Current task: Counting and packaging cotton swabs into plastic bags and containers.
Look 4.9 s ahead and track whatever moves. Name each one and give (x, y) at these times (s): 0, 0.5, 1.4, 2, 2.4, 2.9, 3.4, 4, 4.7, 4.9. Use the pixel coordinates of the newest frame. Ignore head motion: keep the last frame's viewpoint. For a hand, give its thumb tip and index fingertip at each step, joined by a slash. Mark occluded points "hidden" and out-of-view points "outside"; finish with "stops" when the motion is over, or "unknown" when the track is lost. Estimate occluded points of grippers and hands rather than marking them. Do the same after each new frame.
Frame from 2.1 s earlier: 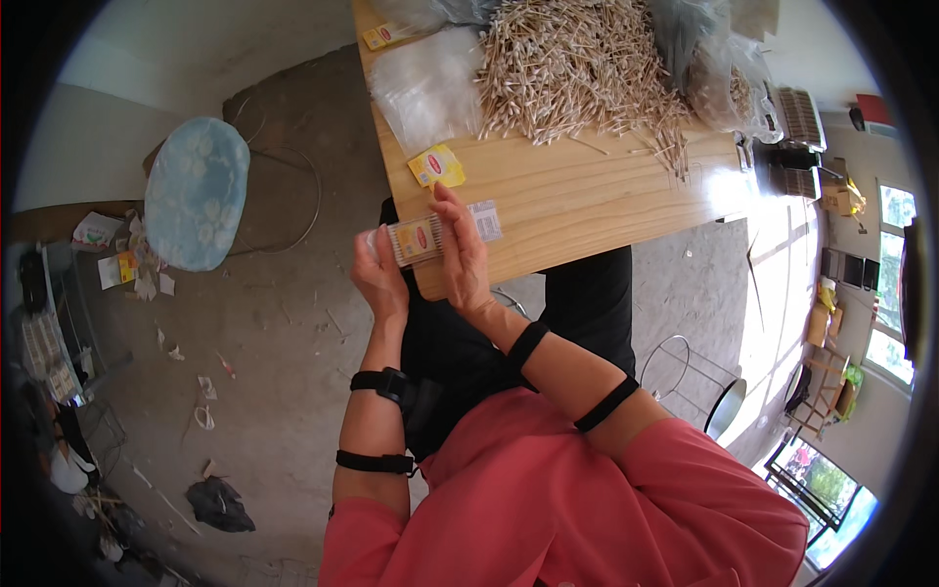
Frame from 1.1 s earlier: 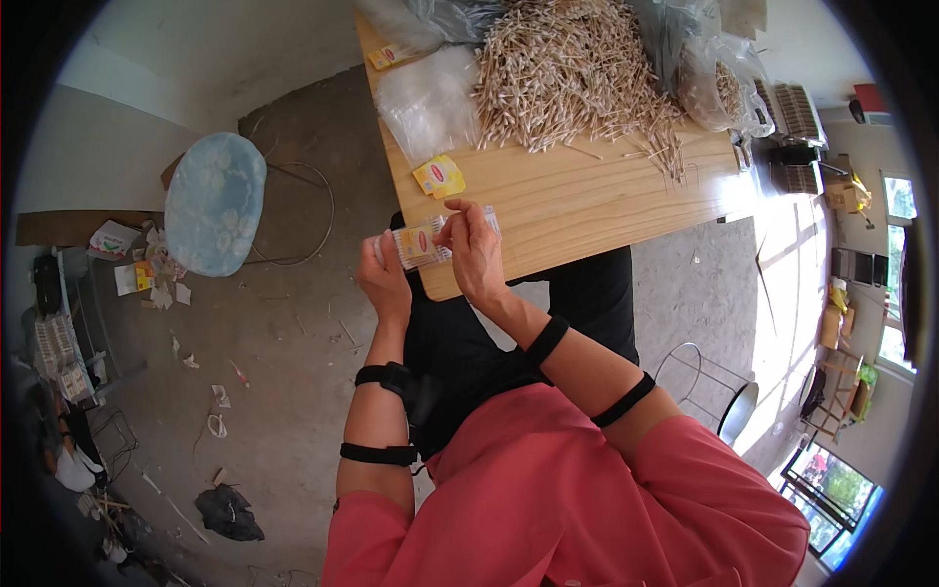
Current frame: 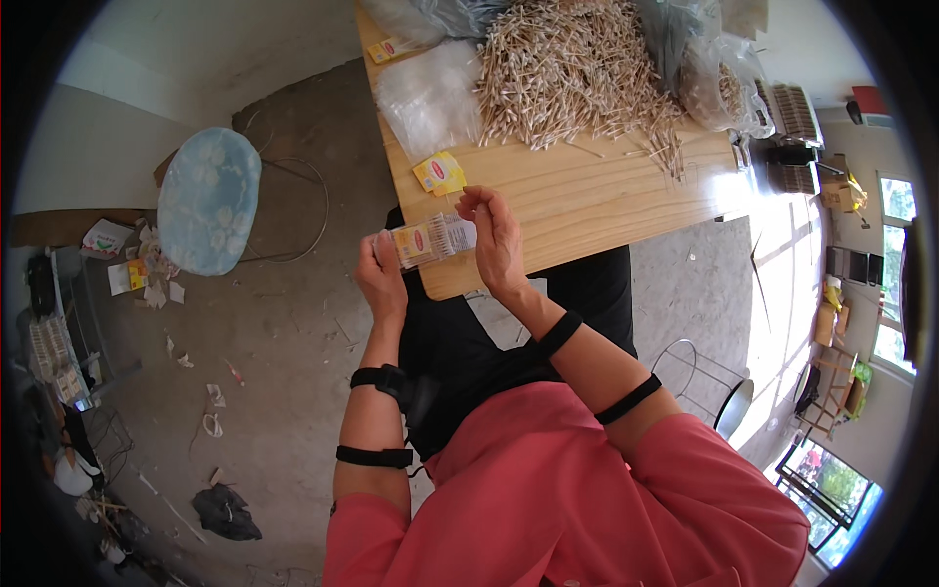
loose cluster of cotton swabs: (665, 150) (665, 150) (644, 121) (671, 119) stops
single wooden cotton swab: (584, 150) (585, 150) (577, 186) (577, 186) (577, 186) (577, 186) (568, 206) (557, 227) (540, 233) (542, 235)
left hand: (390, 234)/(390, 239) (443, 285)/(446, 275) (539, 259)/(548, 220) (547, 255)/(555, 218) (545, 256)/(548, 218) (562, 251)/(561, 212) (525, 251)/(528, 224) (533, 231)/(535, 210) (519, 236)/(516, 213) (524, 236)/(520, 216)
right hand: (476, 203)/(466, 192) (590, 156)/(592, 150) (584, 138)/(617, 126) (534, 135)/(528, 95) (549, 163)/(547, 138) (555, 137)/(553, 103) (571, 208)/(572, 196) (564, 179)/(572, 181) (540, 210)/(536, 198) (536, 205)/(536, 195)

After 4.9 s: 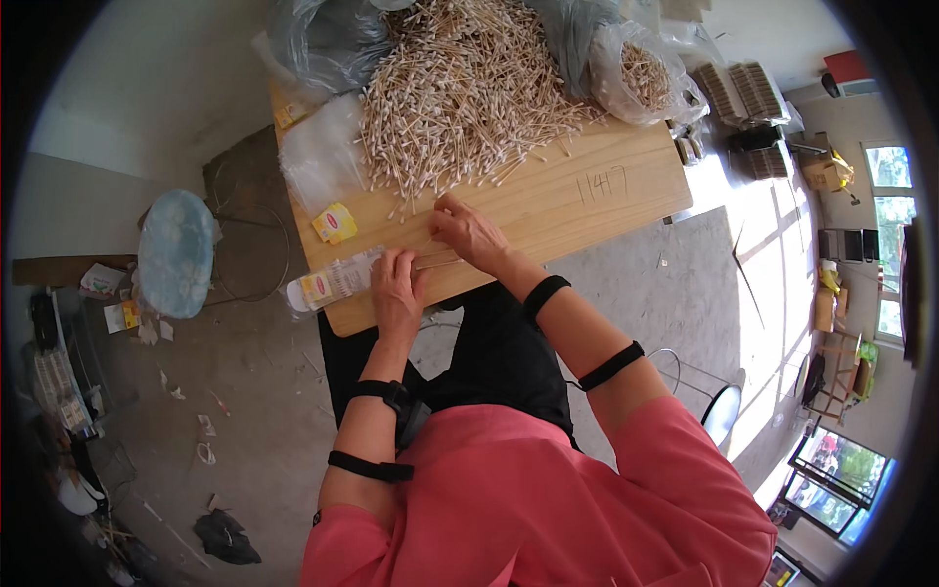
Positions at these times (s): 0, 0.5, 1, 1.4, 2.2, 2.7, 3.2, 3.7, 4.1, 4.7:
left hand: (426, 271)/(417, 253) (417, 288)/(415, 282) (433, 281)/(433, 257) (429, 283)/(427, 263) (432, 283)/(432, 256) (433, 283)/(433, 259) (433, 280)/(432, 258) (434, 281)/(428, 245) stops
right hand: (436, 239)/(435, 230) (475, 209)/(478, 204) (453, 257)/(458, 252) (508, 183)/(507, 177) (486, 208)/(486, 201) (469, 229)/(472, 225) (471, 233)/(472, 227) (484, 234)/(485, 230) (490, 240)/(490, 236) (460, 245)/(459, 242)

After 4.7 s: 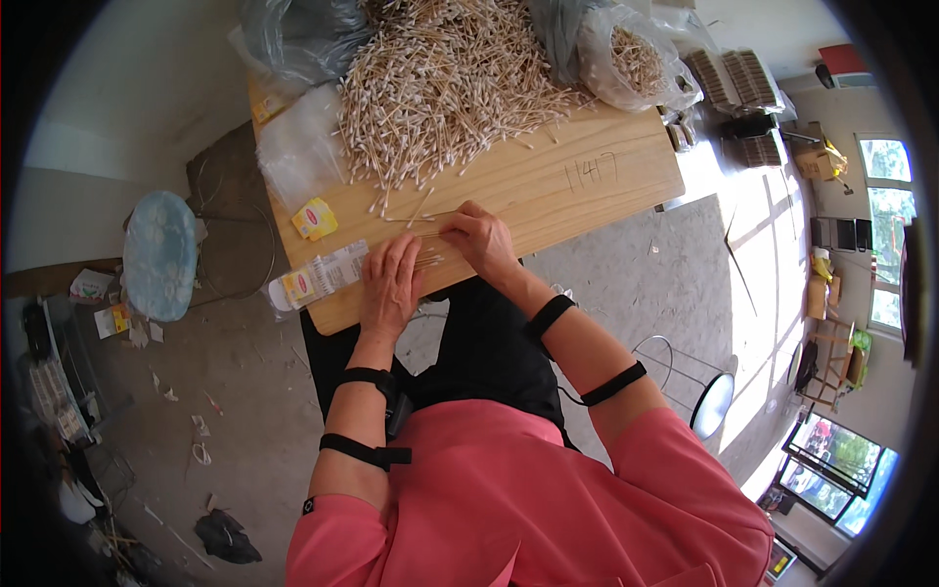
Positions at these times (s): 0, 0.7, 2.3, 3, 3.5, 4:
right hand: (446, 236)/(445, 232) (438, 223)/(442, 217) (430, 209)/(436, 204) (444, 181)/(456, 184) (468, 207)/(472, 209) (464, 204)/(470, 201)

